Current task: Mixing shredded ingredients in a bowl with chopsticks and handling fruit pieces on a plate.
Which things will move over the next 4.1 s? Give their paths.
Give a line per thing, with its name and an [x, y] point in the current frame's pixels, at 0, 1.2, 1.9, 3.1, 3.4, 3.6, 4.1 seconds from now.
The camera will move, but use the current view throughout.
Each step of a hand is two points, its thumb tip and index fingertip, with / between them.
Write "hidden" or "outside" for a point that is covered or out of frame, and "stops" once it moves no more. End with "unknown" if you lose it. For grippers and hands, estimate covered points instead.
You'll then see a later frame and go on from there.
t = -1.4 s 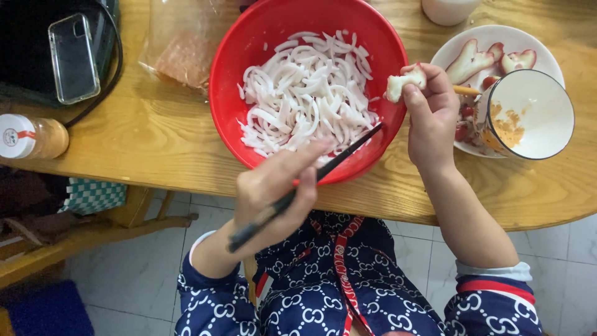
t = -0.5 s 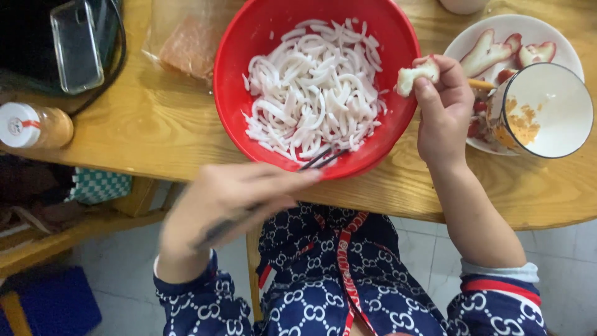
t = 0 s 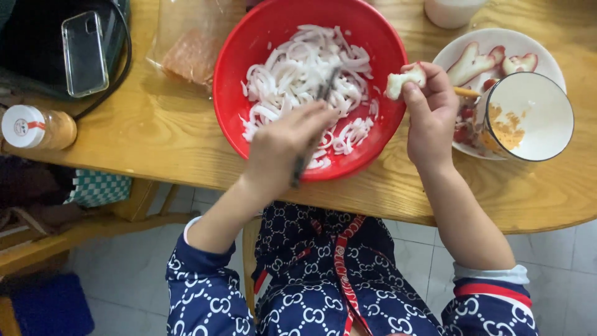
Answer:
pair of black chopsticks: [314, 127] [297, 174] stops
bitten white and red fruit piece: [405, 81] [425, 82] [581, 115] hidden hidden [553, 102] [515, 128]
left hand: [326, 129]/[335, 113] [290, 203]/[313, 166] [175, 188]/[173, 128] [190, 177]/[191, 124] [195, 175]/[187, 124] [194, 177]/[189, 121] [191, 178]/[186, 122]
right hand: [408, 83]/[411, 70] [428, 85]/[431, 66] [591, 120]/outside unknown

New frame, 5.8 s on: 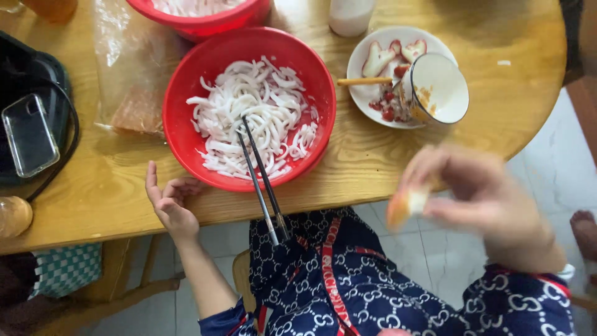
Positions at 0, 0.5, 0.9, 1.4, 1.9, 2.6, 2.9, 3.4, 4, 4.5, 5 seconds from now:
pair of black chopsticks: [262, 182] [262, 182] [262, 182] [262, 182] [230, 166] [262, 151] [137, 150] [237, 111] [147, 122] [231, 138] [235, 196]
bitten white and red fruit piece: [407, 204] [386, 264] [369, 316] [372, 149] [345, 92] [331, 110] [335, 105] [338, 100] [324, 84] [327, 85] [329, 79]
left hand: [164, 208]/[152, 163] [162, 212]/[155, 164] [160, 213]/[153, 166] [265, 247]/[223, 202] [250, 169]/[239, 167] [261, 153]/[267, 132] [136, 125]/[128, 111] [237, 104]/[241, 92] [149, 104]/[145, 83] [241, 128]/[249, 113] [250, 204]/[255, 184]
right hand: [425, 208]/[416, 187] outside [370, 307]/[384, 305] [374, 155]/[372, 144] [347, 96]/[347, 83] [334, 113]/[332, 104] [338, 108]/[337, 100] [342, 105]/[339, 94] [324, 90]/[321, 76] [332, 88]/[327, 76] [334, 85]/[331, 75]

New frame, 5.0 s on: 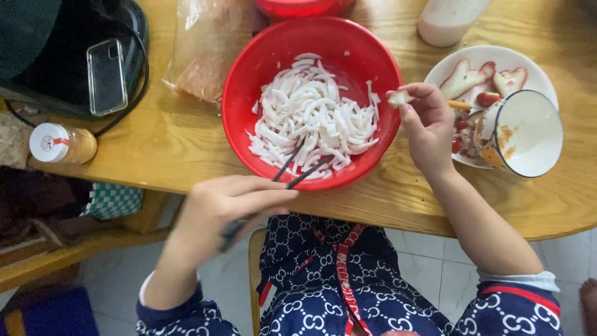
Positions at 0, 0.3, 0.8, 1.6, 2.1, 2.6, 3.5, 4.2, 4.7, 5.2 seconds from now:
pair of black chopsticks: [271, 196] [324, 178] [212, 129] [264, 189] [293, 148] [212, 152] [224, 157] [228, 154] [227, 141] [226, 129]
bitten white and red fruit piece: [399, 97] [404, 97] [400, 98] [397, 99] [403, 101] [403, 102] [403, 106] [398, 107] [453, 160] [545, 258]
left hand: [283, 213]/[293, 196] [332, 181]/[343, 174] [207, 119]/[206, 97] [281, 192]/[287, 176] [306, 160]/[310, 141] [207, 154]/[206, 140] [222, 162]/[230, 145] [230, 152]/[237, 142] unknown
right hand: [402, 105]/[402, 94] [405, 103]/[406, 89] [403, 102]/[403, 89] [398, 104]/[400, 94] [400, 109]/[400, 94] [400, 110]/[396, 93] [404, 112]/[398, 94] [401, 111]/[395, 96] [448, 166]/[459, 146] [550, 265]/[550, 256]

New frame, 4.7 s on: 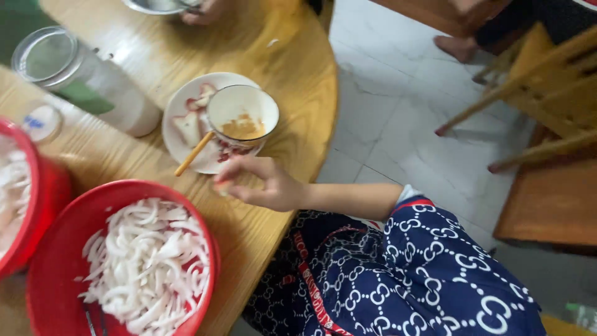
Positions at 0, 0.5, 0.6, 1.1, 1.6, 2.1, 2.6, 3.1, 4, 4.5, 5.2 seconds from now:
bitten white and red fruit piece: [223, 187] [337, 141] [341, 126] [254, 110] [251, 118] [251, 108] [250, 100] [259, 103] [232, 211] outside hidden
right hand: [226, 192]/[213, 178] [342, 141]/[337, 136] [342, 126]/[341, 119] [252, 108]/[255, 104] [253, 123]/[255, 117] [247, 108]/[249, 105] [246, 98]/[252, 95] [258, 101]/[260, 95] [238, 209]/[227, 206] outside [115, 203]/[115, 205]

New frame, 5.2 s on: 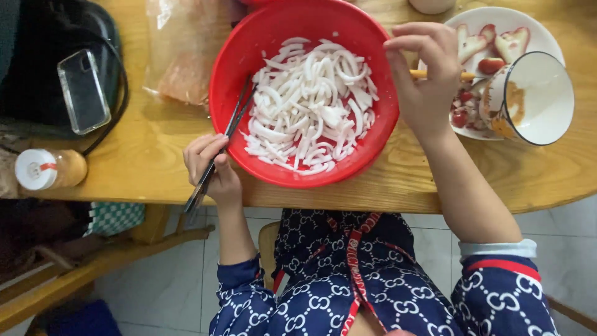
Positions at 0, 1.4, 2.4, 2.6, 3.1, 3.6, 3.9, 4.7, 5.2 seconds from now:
pair of black chopsticks: [219, 149] [290, 193] [193, 143] [216, 129] [198, 100] [280, 117] [204, 120] [292, 181] [304, 188]
left hand: [219, 158]/[224, 140] [302, 191]/[309, 180] [204, 130]/[208, 113] [231, 119]/[231, 104] [201, 85]/[204, 74] [286, 116]/[295, 104] [218, 120]/[229, 103] [308, 187]/[309, 169] [331, 229]/[316, 173]
right hand: [385, 47]/[383, 48] [432, 27]/[434, 4] [386, 49]/[390, 27] [392, 50]/[390, 28] [396, 48]/[387, 27] [409, 47]/[387, 27] [406, 50]/[383, 28] [413, 47]/[390, 29] [430, 47]/[392, 28]

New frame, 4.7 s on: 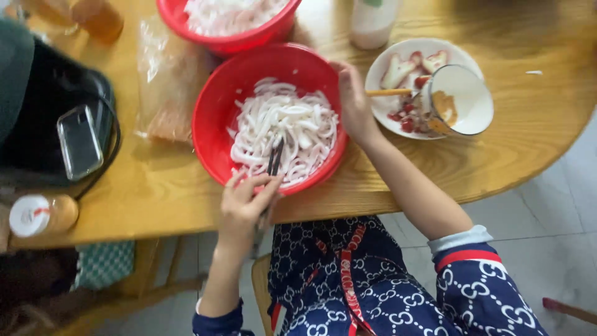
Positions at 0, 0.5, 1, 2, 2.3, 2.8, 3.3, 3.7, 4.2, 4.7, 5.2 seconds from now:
pair of black chopsticks: [269, 194] [280, 197] stops
left hand: [281, 194]/[279, 176] [306, 228]/[284, 177] [192, 184]/[174, 169] [206, 177]/[186, 166] [207, 178]/[189, 166] [209, 177]/[192, 165] [213, 175]/[196, 163] [215, 176]/[198, 164] [216, 175]/[200, 163] [217, 177]/[202, 164] [219, 176]/[211, 165]
right hand: [347, 70]/[331, 62] [355, 67]/[332, 60] [354, 72]/[334, 64] [361, 68]/[331, 63] stops

